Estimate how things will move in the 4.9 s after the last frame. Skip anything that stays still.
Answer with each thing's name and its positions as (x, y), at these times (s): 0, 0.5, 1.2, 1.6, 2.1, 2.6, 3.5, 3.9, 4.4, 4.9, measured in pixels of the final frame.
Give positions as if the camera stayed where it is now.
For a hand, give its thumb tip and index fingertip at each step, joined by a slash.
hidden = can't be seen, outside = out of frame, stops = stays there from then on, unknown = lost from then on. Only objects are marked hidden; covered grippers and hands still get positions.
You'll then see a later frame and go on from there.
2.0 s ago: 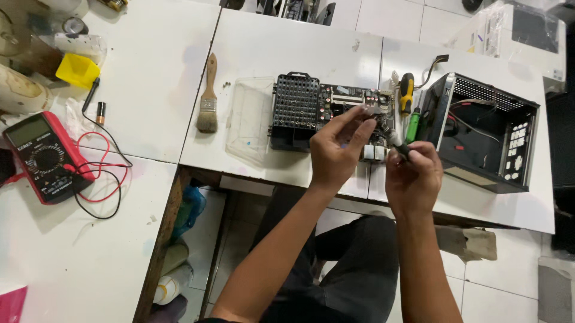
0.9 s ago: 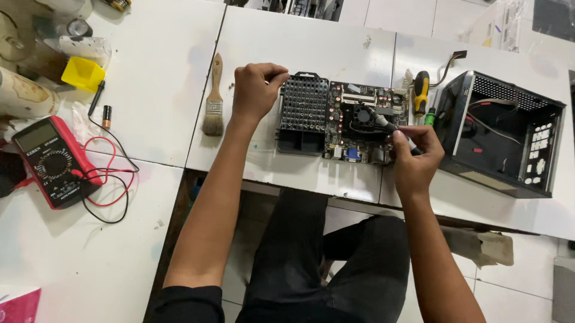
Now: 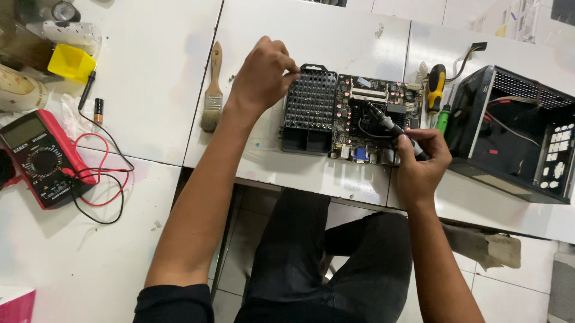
left hand: (299, 74)/(298, 70) (299, 70)/(303, 65) (310, 75)/(319, 68) (316, 72)/(326, 60) (329, 74)/(338, 65) (317, 70)/(328, 58) (303, 70)/(311, 63) (300, 68)/(308, 61) (292, 67)/(302, 60) (293, 67)/(301, 60)

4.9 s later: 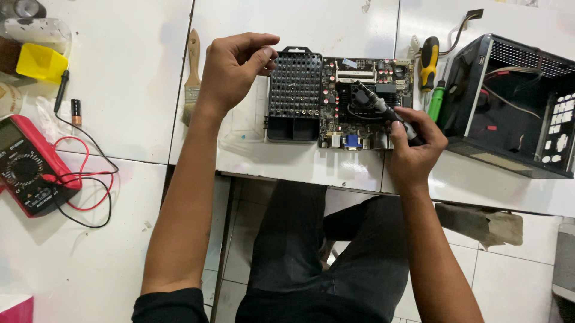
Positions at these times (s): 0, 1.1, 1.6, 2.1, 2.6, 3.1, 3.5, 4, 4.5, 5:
black and silver precision screwdriver: (389, 114) (395, 114) (403, 110) (392, 109) (395, 111) (399, 112) (398, 114) (430, 153) (435, 150) (433, 145)
small metal screwdriver bit: hidden hidden hidden hidden hidden hidden hidden (392, 98) (403, 107) (425, 107)
left hand: (270, 51)/(279, 42) (377, 133)/(386, 99) (385, 132)/(388, 101) (381, 131)/(378, 103) (334, 108)/(329, 108) (314, 95)/(316, 93) (312, 101)/(309, 107) (379, 91)/(387, 83) (392, 99)/(400, 87) (437, 110)/(444, 98)
right hand: (398, 124)/(395, 112) (399, 119)/(401, 109) (410, 124)/(410, 110) (403, 123)/(402, 111) (399, 118)/(402, 106) (404, 118)/(407, 107) (399, 120)/(404, 110) (444, 154)/(442, 150) (454, 154)/(451, 150) (453, 159)/(444, 147)

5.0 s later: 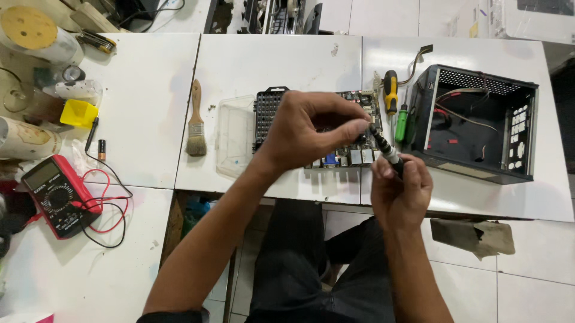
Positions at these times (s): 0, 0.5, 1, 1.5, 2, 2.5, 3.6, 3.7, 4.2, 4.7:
black and silver precision screwdriver: (391, 156) (388, 168) (389, 104) (375, 102) (364, 97) (355, 93) (360, 94) (358, 95) (348, 101) (358, 103)
small metal screwdriver bit: (370, 125) (360, 120) (352, 116) (345, 113) (342, 111) stops
left hand: (363, 124)/(370, 116) (400, 146)/(402, 131) (355, 147)/(350, 123) (347, 149)/(347, 132) stops
right hand: (409, 167)/(400, 157) (401, 167)/(376, 161) (385, 116)/(381, 103) (367, 107)/(372, 101) (359, 88)/(374, 93) (354, 88)/(360, 90) (358, 85)/(373, 85) (357, 88)/(367, 88) (355, 98)/(348, 101) (357, 99)/(378, 97)

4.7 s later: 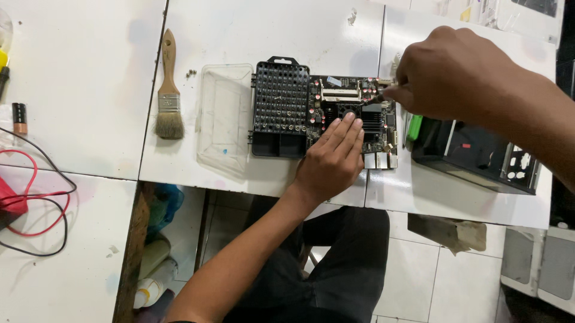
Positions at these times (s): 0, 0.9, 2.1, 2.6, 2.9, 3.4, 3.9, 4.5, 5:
black and silver precision screwdriver: (386, 96) (395, 97) (378, 100) (382, 98) (384, 98) (376, 101) (376, 100) (373, 101) (371, 102)
right hand: (389, 92)/(411, 92) (397, 104)/(403, 92) (387, 92)/(392, 93) (389, 85)/(428, 100) (384, 80)/(428, 99) (398, 87)/(395, 96) (387, 93)/(413, 93) (403, 82)/(412, 97) (374, 89)/(401, 96)

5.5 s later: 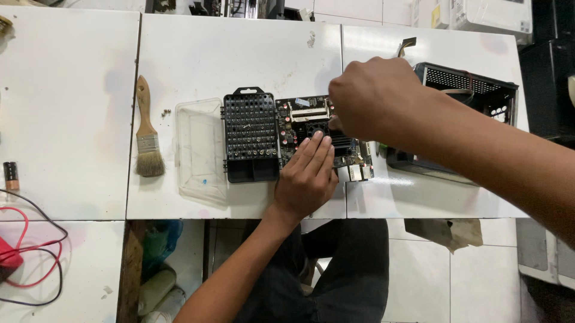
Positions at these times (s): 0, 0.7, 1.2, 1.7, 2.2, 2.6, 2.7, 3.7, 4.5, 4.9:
black and silver precision screwdriver: hidden hidden hidden hidden hidden hidden hidden hidden (343, 124) (381, 127)
left hand: (328, 165)/(334, 146) (329, 165)/(335, 146) (329, 165)/(335, 147) (329, 165)/(335, 147) (329, 165)/(335, 146) (329, 165)/(334, 146) (329, 164)/(335, 145) (330, 165)/(335, 146) (330, 167)/(334, 146) (340, 166)/(345, 147)
right hand: (333, 125)/(362, 119) (359, 103)/(353, 106) (360, 105)/(363, 116) (350, 102)/(371, 114) (347, 109)/(370, 117) (350, 104)/(362, 117) (339, 112)/(366, 120) (358, 100)/(369, 119) (356, 114)/(368, 112) (370, 130)/(377, 124)

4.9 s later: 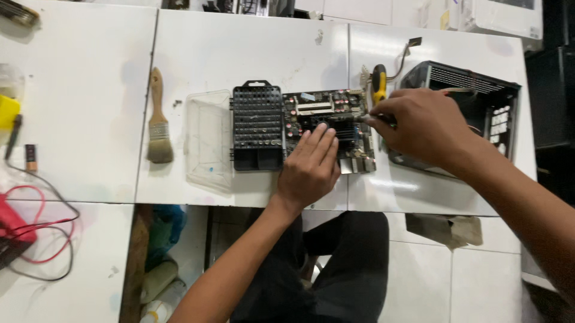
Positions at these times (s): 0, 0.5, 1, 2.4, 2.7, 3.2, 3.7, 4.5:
black and silver precision screwdriver: (374, 118) (345, 98) (333, 95) (331, 100) stops
small motherboard with cooling fan: (328, 132) (322, 131) (316, 132) (315, 135) (315, 135) (316, 133) (317, 135) (320, 136)
left hand: (334, 157)/(339, 139) (331, 158)/(327, 125) (322, 141)/(314, 116) (316, 140)/(313, 118) (316, 140)/(313, 118) (318, 140)/(315, 114) (309, 136)/(308, 121) (312, 134)/(321, 109)
right hand: (363, 121)/(370, 116) (344, 100)/(343, 95) (330, 103)/(339, 104) (327, 107)/(336, 107) (328, 106)/(337, 106) (330, 107)/(338, 106) stops

